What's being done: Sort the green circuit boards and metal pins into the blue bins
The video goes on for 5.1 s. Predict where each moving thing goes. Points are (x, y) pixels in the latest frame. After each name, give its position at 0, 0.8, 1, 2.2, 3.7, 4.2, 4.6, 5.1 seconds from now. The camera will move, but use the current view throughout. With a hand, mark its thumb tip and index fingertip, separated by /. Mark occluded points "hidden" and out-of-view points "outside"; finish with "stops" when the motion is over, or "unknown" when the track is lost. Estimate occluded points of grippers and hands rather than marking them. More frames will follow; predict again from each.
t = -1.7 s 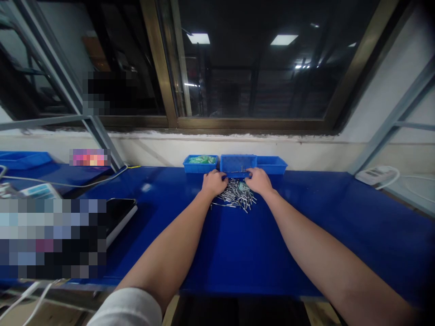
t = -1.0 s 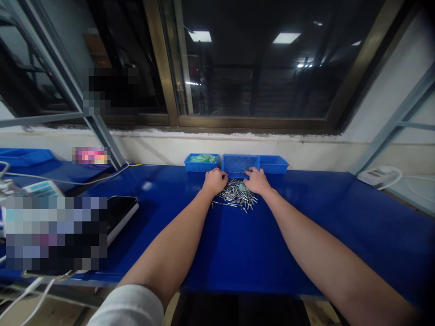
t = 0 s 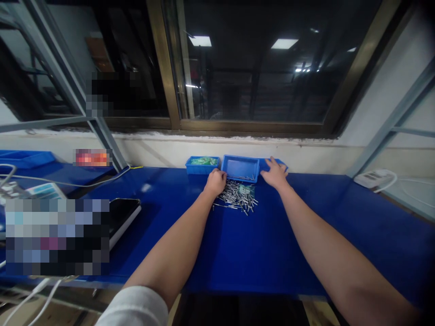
left hand: (225, 174)/(226, 175) (226, 174)/(223, 166) (226, 176)/(225, 168) (230, 180)/(230, 175) (221, 171)/(214, 163) (222, 174)/(215, 164) (225, 172)/(221, 166) (238, 186)/(237, 182)
right hand: (263, 170)/(266, 158) (252, 177)/(252, 166) (250, 179)/(249, 170) (243, 181)/(240, 178) (256, 172)/(260, 162) (254, 177)/(261, 165) (243, 180)/(243, 175) (240, 183)/(240, 184)

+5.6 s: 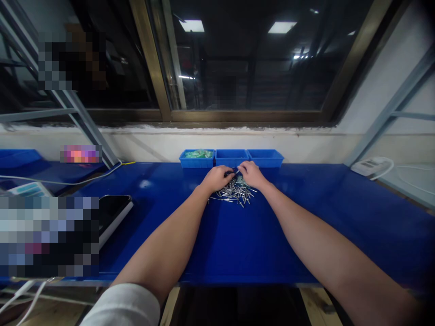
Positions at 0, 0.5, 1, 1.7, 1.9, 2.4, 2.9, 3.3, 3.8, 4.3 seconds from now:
left hand: (234, 175)/(235, 173) (231, 172)/(231, 173) (231, 170)/(230, 167) (232, 173)/(228, 169) (234, 178)/(232, 174) (235, 180)/(234, 175) (235, 180)/(233, 175) (232, 171)/(233, 169) (231, 170)/(232, 172) (229, 170)/(227, 165)
right hand: (239, 167)/(239, 171) (236, 168)/(236, 169) (243, 164)/(242, 164) (241, 170)/(241, 166) (234, 176)/(234, 173) (236, 172)/(238, 175) (238, 174)/(238, 177) (238, 166)/(238, 172) (235, 168)/(235, 167) (248, 164)/(250, 154)

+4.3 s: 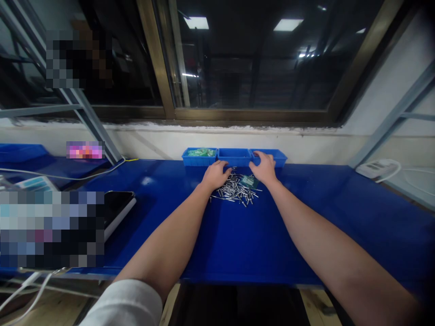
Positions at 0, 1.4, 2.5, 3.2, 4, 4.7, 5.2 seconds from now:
left hand: (231, 169)/(230, 164) (235, 172)/(237, 170) (229, 167)/(228, 167) (230, 175)/(233, 177) (234, 171)/(236, 171) (234, 169)/(234, 169) (229, 168)/(229, 163)
right hand: (250, 163)/(253, 153) (236, 170)/(235, 172) (254, 162)/(257, 152) (232, 179)/(231, 177) (234, 166)/(237, 177) (239, 165)/(239, 166) (249, 164)/(253, 152)

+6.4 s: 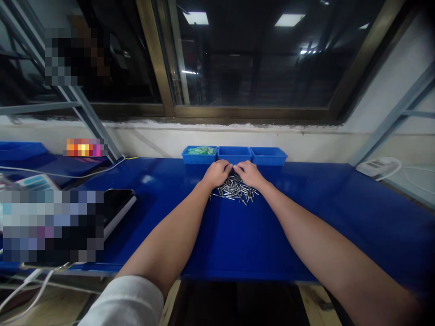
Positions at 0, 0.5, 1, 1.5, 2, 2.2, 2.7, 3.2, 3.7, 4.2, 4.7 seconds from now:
metal pin: (233, 167) (234, 165) (245, 154) hidden hidden hidden hidden hidden hidden hidden hidden
left hand: (232, 165)/(231, 170) (231, 164)/(230, 170) (230, 161)/(229, 160) (231, 163)/(227, 169) (231, 165)/(228, 173) (232, 165)/(229, 172) (232, 166)/(230, 172) (231, 165)/(232, 170) (230, 162)/(231, 165) (227, 164)/(227, 164) (224, 169)/(229, 169)
right hand: (234, 167)/(236, 174) (235, 166)/(234, 164) (249, 159)/(248, 153) (244, 164)/(245, 156) (229, 178)/(228, 178) (230, 175)/(229, 178) (230, 176)/(231, 178) (234, 166)/(233, 167) (240, 161)/(239, 163) (250, 163)/(254, 151) (233, 176)/(236, 173)

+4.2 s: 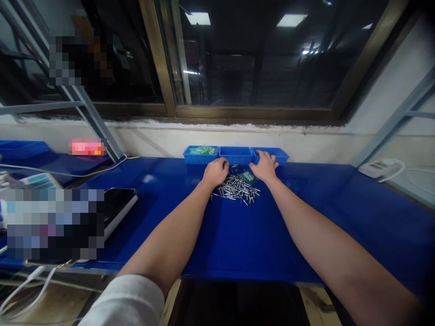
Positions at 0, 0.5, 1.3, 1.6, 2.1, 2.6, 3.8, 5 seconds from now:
metal pin: hidden hidden (231, 170) (235, 163) (236, 165) (240, 160) hidden hidden
left hand: (228, 164)/(229, 164) (225, 169)/(230, 169) (225, 170)/(231, 169) (229, 168)/(234, 166) (234, 166)/(232, 172) (235, 164)/(232, 166) (230, 164)/(231, 166) (234, 165)/(235, 167)
right hand: (251, 163)/(256, 151) (234, 176)/(237, 173) (234, 171)/(232, 173) (237, 164)/(237, 165) (237, 165)/(239, 164) (246, 158)/(245, 159) (229, 180)/(229, 179) (238, 162)/(238, 163)

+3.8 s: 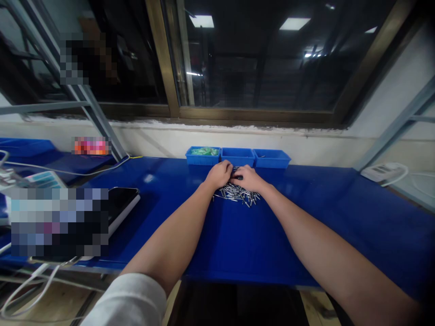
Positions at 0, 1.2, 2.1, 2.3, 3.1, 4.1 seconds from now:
right hand: (230, 181)/(231, 180) (240, 164)/(240, 164) (241, 168)/(241, 167) (236, 174)/(238, 171) (235, 173)/(235, 173) (239, 167)/(239, 166)

